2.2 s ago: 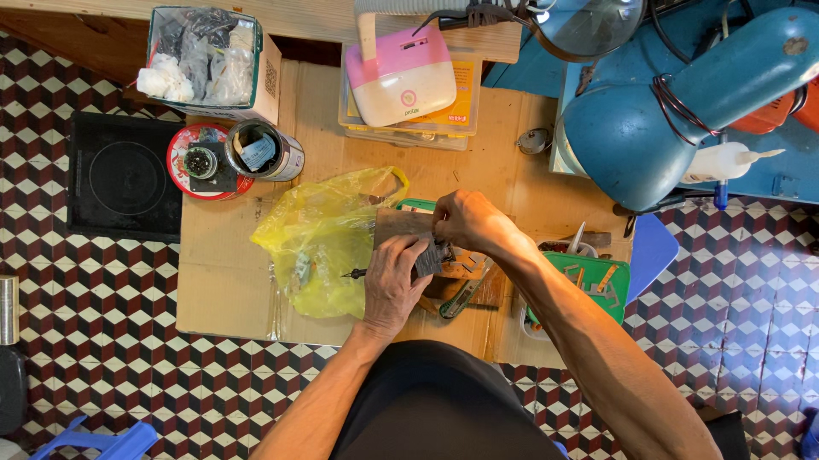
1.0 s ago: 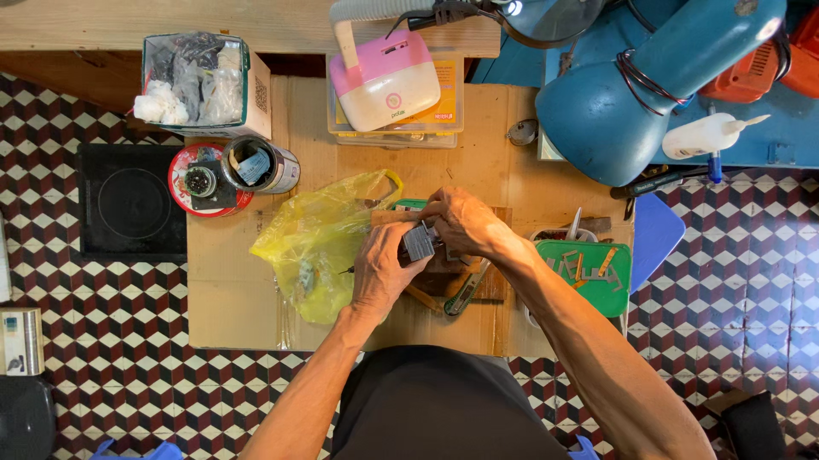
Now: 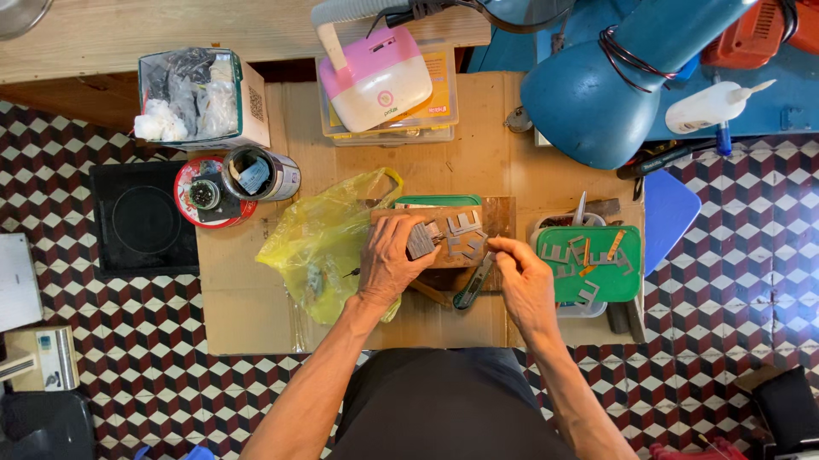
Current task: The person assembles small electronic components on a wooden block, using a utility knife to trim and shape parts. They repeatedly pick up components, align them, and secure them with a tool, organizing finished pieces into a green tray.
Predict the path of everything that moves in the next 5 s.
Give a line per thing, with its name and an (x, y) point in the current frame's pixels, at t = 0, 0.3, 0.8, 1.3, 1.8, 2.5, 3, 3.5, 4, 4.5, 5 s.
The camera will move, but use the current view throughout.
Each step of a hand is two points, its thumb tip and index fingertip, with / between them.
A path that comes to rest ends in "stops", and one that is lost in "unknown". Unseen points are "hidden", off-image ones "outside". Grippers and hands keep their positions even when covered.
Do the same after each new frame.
E-shaped metal lamination: (471, 218) (471, 218) (468, 224) (469, 223) (535, 204) (556, 195) (558, 203) (558, 209) (563, 206) (566, 200) (518, 193)
left hand: (435, 248)/(421, 220) (433, 250)/(419, 222) (432, 251)/(416, 222) (441, 264)/(419, 213) (530, 219)/(534, 177) (545, 214)/(556, 175) (546, 228)/(557, 183) (546, 230)/(559, 192) (551, 230)/(564, 192) (556, 221)/(568, 183) (514, 215)/(520, 179)
right hand: (499, 250)/(490, 239) (499, 248)/(499, 242) (472, 225)/(481, 229) (481, 220)/(483, 220) (533, 215)/(543, 201) (556, 213)/(560, 197) (555, 223)/(559, 209) (557, 229)/(563, 216) (560, 227)/(565, 215) (565, 223)/(571, 206) (763, 230)/(737, 227)

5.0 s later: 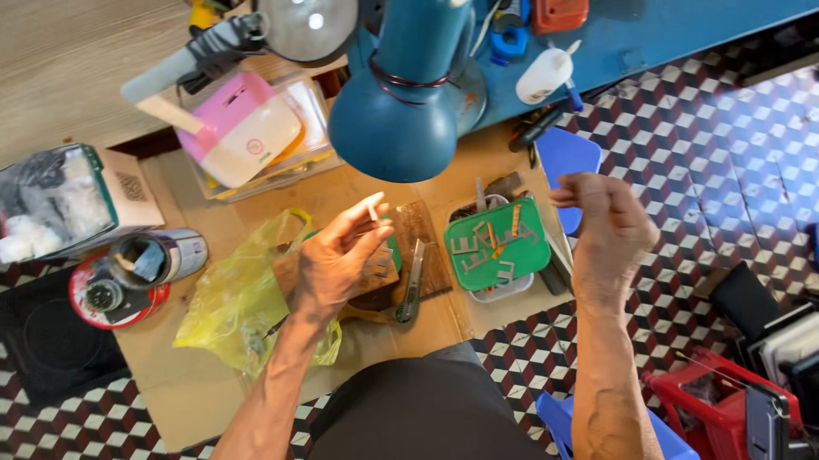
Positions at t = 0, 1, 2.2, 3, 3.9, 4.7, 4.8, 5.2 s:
E-shaped metal lamination: (374, 213) (423, 291) (403, 205) (389, 202) (392, 210) (417, 236) (406, 245) (388, 246)
E-shaped metal lamination: (505, 270) (517, 276) (412, 201) (393, 199) (394, 207) (422, 233) (432, 238) (469, 246)
left hand: (380, 234)/(376, 197) (430, 315)/(426, 283) (416, 224)/(406, 195) (400, 219)/(395, 189) (398, 229)/(394, 199) (420, 253)/(415, 228) (407, 259)/(399, 236) (373, 249)/(365, 237)
right hand: (587, 183)/(571, 185) (517, 288)/(519, 286) (426, 217)/(426, 205) (409, 219)/(403, 200) (406, 228)/(397, 210) (436, 246)/(433, 235) (442, 250)/(439, 242) (478, 256)/(470, 242)

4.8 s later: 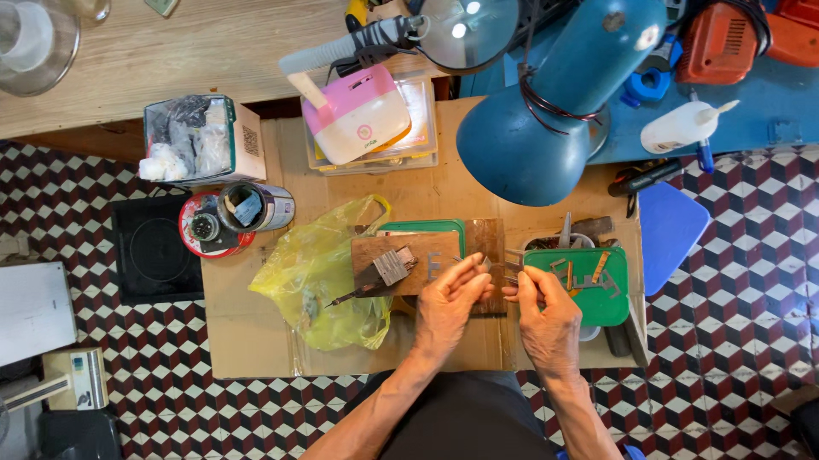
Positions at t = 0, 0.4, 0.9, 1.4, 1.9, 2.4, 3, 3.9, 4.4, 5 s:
small gray laminated transformer: (392, 266) (392, 266) (392, 266) (392, 266) (391, 269) (396, 281) (395, 283) (391, 271) stops
E-shaped metal lamination: (485, 264) (467, 258) (446, 251) stops
E-shaped metal lamination: (514, 266) (550, 285) (481, 277) (437, 292) (403, 250) (398, 253) (396, 255) hidden hidden hidden
left hand: (483, 278)/(479, 253) (449, 256)/(445, 243) (488, 281)/(485, 257) (436, 309)/(432, 282) (402, 286)/(382, 252) (396, 296)/(382, 267) (400, 301)/(382, 268) (399, 285)/(379, 257) (402, 280)/(385, 250) (401, 276)/(380, 250)
right hand: (522, 280)/(520, 271) (557, 298)/(551, 281) (491, 306)/(491, 286) (446, 312)/(446, 298) (406, 249)/(411, 235) (398, 253)/(407, 241) (393, 261)/(407, 242) (378, 227)/(418, 248) (475, 292)/(469, 289) (455, 267)/(459, 264)

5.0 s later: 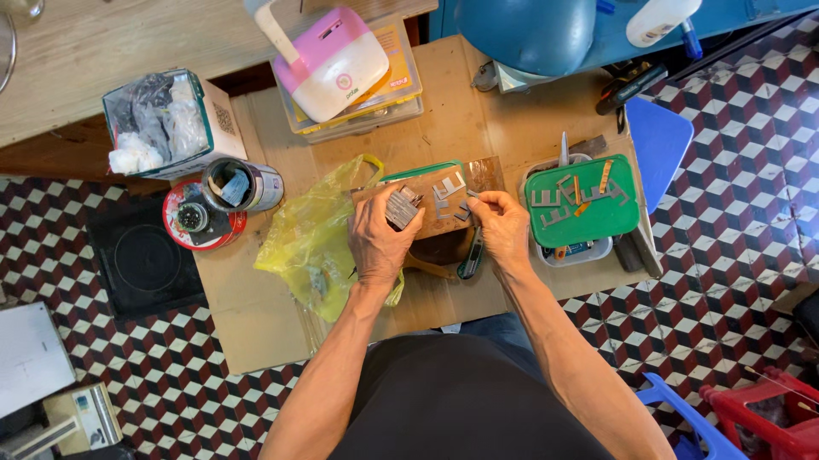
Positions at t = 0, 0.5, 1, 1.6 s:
E-shaped metal lamination: (466, 210) (509, 192) (552, 113) (551, 104)
left hand: (419, 212)/(395, 188) (475, 214)/(454, 179) (552, 134)/(549, 104) (549, 117)/(543, 91)
right hand: (470, 198)/(473, 196) (517, 199)/(526, 193) (559, 138)/(567, 120) (574, 111)/(563, 100)

